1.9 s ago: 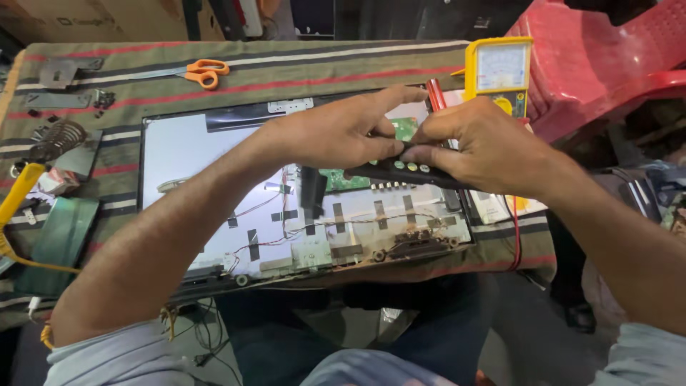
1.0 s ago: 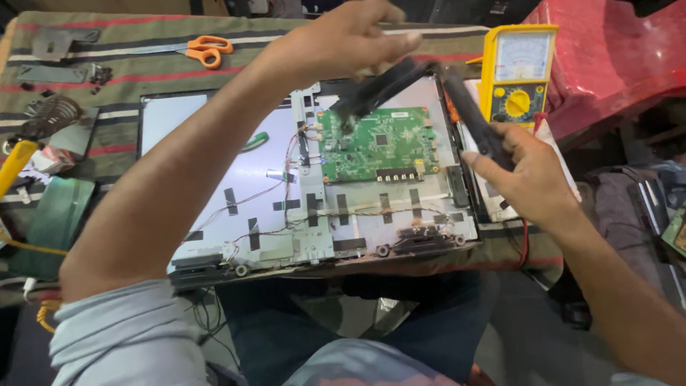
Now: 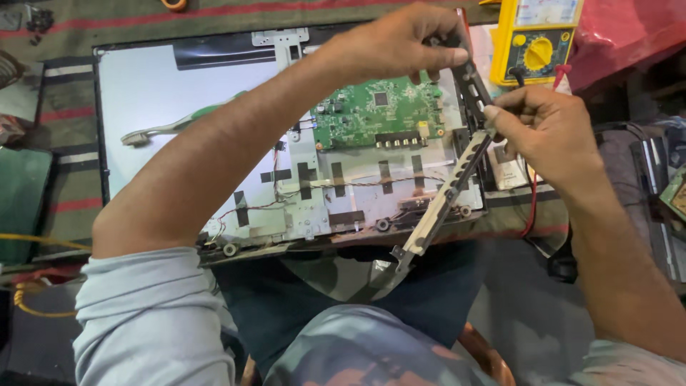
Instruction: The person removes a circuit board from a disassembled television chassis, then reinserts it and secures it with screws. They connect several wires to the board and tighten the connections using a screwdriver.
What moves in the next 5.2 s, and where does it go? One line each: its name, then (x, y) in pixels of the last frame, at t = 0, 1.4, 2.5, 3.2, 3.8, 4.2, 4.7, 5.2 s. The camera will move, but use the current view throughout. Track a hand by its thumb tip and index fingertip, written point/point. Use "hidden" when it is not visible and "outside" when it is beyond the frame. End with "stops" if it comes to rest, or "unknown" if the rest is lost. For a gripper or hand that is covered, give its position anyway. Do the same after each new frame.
black L-shaped port cover bracket: (464, 169) (431, 147) (407, 148) (402, 148) (405, 145) (407, 148) (400, 139) (395, 144)
green circuit board: (377, 107) (381, 79) (368, 85) (370, 86) (372, 85) (371, 85) (366, 80) (359, 84)
left hand: (462, 60)/(459, 59) (386, 142)/(400, 42) (376, 143)/(397, 63) (375, 145)/(393, 67) (377, 142)/(395, 66) (383, 140)/(394, 64) (425, 31)/(421, 30) (418, 35)/(418, 35)
right hand: (490, 114)/(490, 107) (483, 105)/(489, 110) (449, 98)/(458, 107) (445, 101)/(453, 110) (447, 96)/(455, 105) (450, 99)/(457, 109) (448, 91)/(456, 100) (441, 102)/(450, 104)

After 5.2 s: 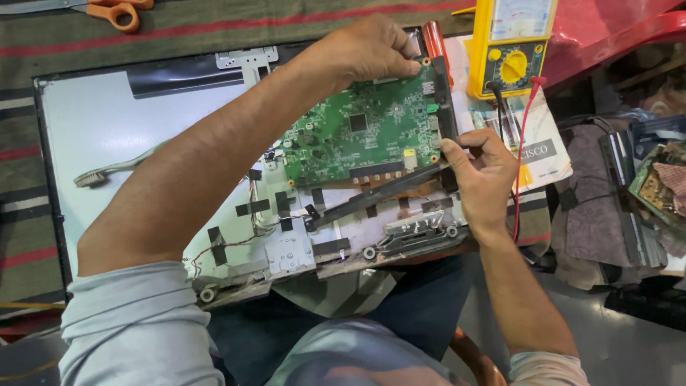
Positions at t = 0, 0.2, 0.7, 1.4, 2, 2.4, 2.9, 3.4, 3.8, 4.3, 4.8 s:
black L-shaped port cover bracket: (399, 186) (396, 188) (397, 187) (400, 185) (394, 182) (393, 179) (394, 182) (394, 180) (385, 167) (372, 149) (390, 164)
green circuit board: (359, 127) (357, 127) (358, 129) (356, 117) (352, 119) (359, 123) (359, 126) (360, 123) (350, 108) (337, 104) (354, 123)
left hand: (417, 72)/(417, 71) (414, 74)/(419, 73) (410, 73)/(425, 64) (412, 45)/(413, 45) (411, 52)/(412, 51) (417, 62)/(428, 58) (421, 73)/(431, 69) (429, 66)/(433, 56) (406, 32)/(402, 40) (386, 26)/(383, 30) (412, 54)/(422, 46)
right hand: (445, 142)/(455, 145) (445, 151)/(454, 149) (450, 150)/(462, 134) (458, 149)/(461, 127) (457, 153)/(456, 128) (451, 159)/(452, 132) (454, 162)/(458, 137) (455, 160)/(457, 134) (453, 126)/(448, 105) (437, 103)/(432, 81) (443, 143)/(460, 101)

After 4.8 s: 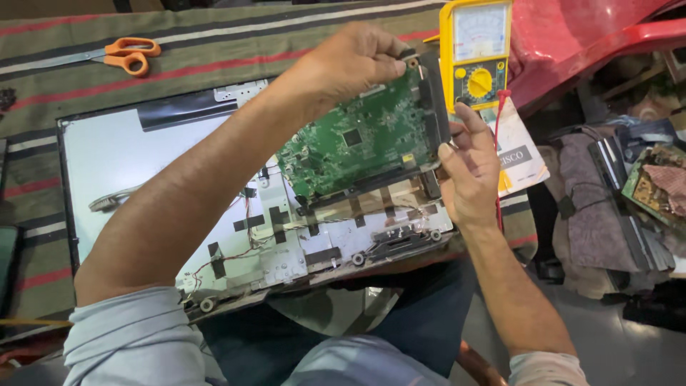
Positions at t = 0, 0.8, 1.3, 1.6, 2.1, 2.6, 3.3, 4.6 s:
black L-shaped port cover bracket: (392, 176) (395, 187) (393, 194) (393, 196) (393, 198) (389, 196) (400, 120) (402, 132)
green circuit board: (354, 139) (359, 156) (363, 164) (363, 165) (357, 163) (349, 153) (342, 137) (350, 151)
left hand: (404, 70)/(413, 63) (420, 93)/(425, 81) (423, 117)/(449, 74) (423, 112)/(441, 73) (424, 115)/(443, 76) (409, 91)/(428, 60) (324, 84)/(327, 36) (332, 128)/(333, 61)
right hand: (442, 151)/(454, 110) (433, 113)/(449, 66) (432, 128)/(451, 80) (432, 131)/(448, 84) (451, 97)/(442, 84) (435, 77)/(422, 70) (397, 159)/(437, 121) (412, 169)/(435, 130)

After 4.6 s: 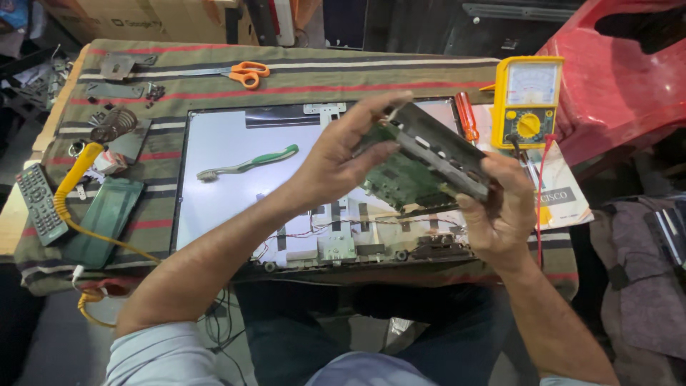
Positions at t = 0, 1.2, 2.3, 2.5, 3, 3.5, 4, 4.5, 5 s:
black L-shaped port cover bracket: (456, 161) (502, 154) (449, 165) (417, 182) (396, 163) (446, 144) (448, 151) (460, 167) (469, 164)
green circuit board: (407, 172) (437, 164) (401, 179) (376, 188) (364, 188) (385, 174) (385, 174) (394, 190) (420, 198)
left hand: (396, 150)/(408, 96) (443, 131)/(454, 72) (388, 147)/(398, 111) (355, 159)/(360, 127) (330, 155)/(328, 124) (348, 100)/(345, 81) (352, 105)/(351, 76) (361, 112)/(369, 89) (368, 134)/(386, 107)
right hand: (460, 197)/(486, 165) (497, 183)/(537, 142) (464, 219)/(512, 153) (434, 228)/(471, 166) (409, 192)/(433, 151) (440, 159)/(460, 112) (439, 169)/(462, 122) (441, 160)/(463, 116) (453, 134)/(442, 101)

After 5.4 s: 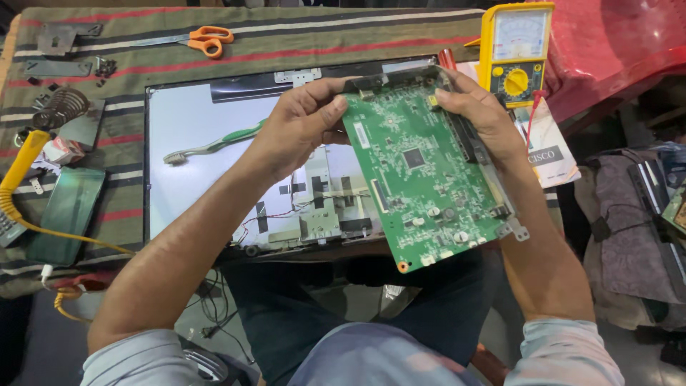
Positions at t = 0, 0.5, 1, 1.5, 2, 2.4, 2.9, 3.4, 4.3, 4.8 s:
black L-shaped port cover bracket: (461, 123) (466, 117) (424, 27) (445, 54) (447, 56) (443, 66) (448, 66) (462, 69) (432, 89) (414, 103)
green circuit board: (418, 168) (434, 167) (420, 103) (445, 123) (442, 126) (440, 131) (442, 138) (444, 145) (437, 163) (420, 173)
left hand: (343, 100)/(363, 85) (355, 110)/(368, 82) (335, 117)/(320, 78) (341, 140)/(345, 99) (333, 143)/(336, 102) (326, 145)/(328, 111) (326, 138)/(329, 107) (340, 145)/(334, 127) (352, 126)/(340, 110) (344, 135)/(329, 118)
right hand: (444, 95)/(425, 72) (454, 84)/(433, 67) (548, 149)/(487, 119) (507, 142)/(494, 128) (509, 147)/(497, 139) (490, 161)/(486, 138) (471, 179)/(476, 139) (475, 192)/(480, 150) (486, 185)/(491, 138) (504, 126)/(538, 84)

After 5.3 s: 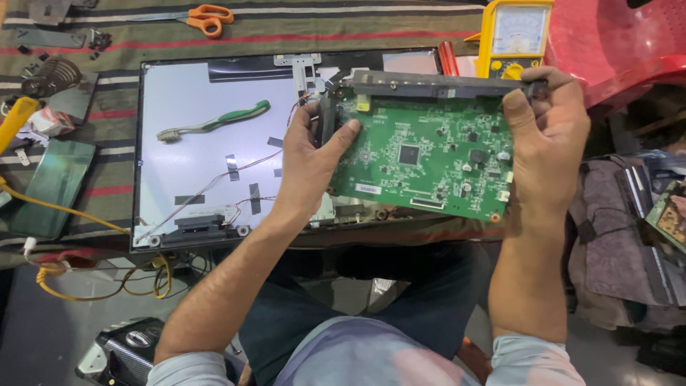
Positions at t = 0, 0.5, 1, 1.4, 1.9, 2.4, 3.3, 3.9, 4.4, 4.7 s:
black L-shaped port cover bracket: (418, 85) (399, 65) (375, 125) (370, 147) (379, 169) (372, 173) (390, 159) (434, 91) (426, 136) (422, 138)
green circuit board: (422, 155) (411, 136) (388, 157) (377, 171) (384, 190) (377, 193) (394, 178) (395, 117) (392, 153) (393, 158)
left hand: (352, 126)/(337, 109) (334, 116)/(322, 97) (326, 152)/(297, 132) (327, 169)/(308, 153) (332, 181)/(314, 163) (328, 193)/(310, 161) (340, 155)/(338, 157) (354, 108)/(338, 59) (362, 133)/(359, 92) (361, 145)/(356, 98)
right hand: (508, 94)/(527, 79) (525, 95)/(515, 65) (481, 133)/(486, 118) (462, 155)/(464, 150) (472, 166)/(459, 163) (457, 171)/(450, 171) (467, 163)/(460, 149) (467, 132)/(459, 115) (425, 169)/(418, 167) (496, 144)/(482, 123)

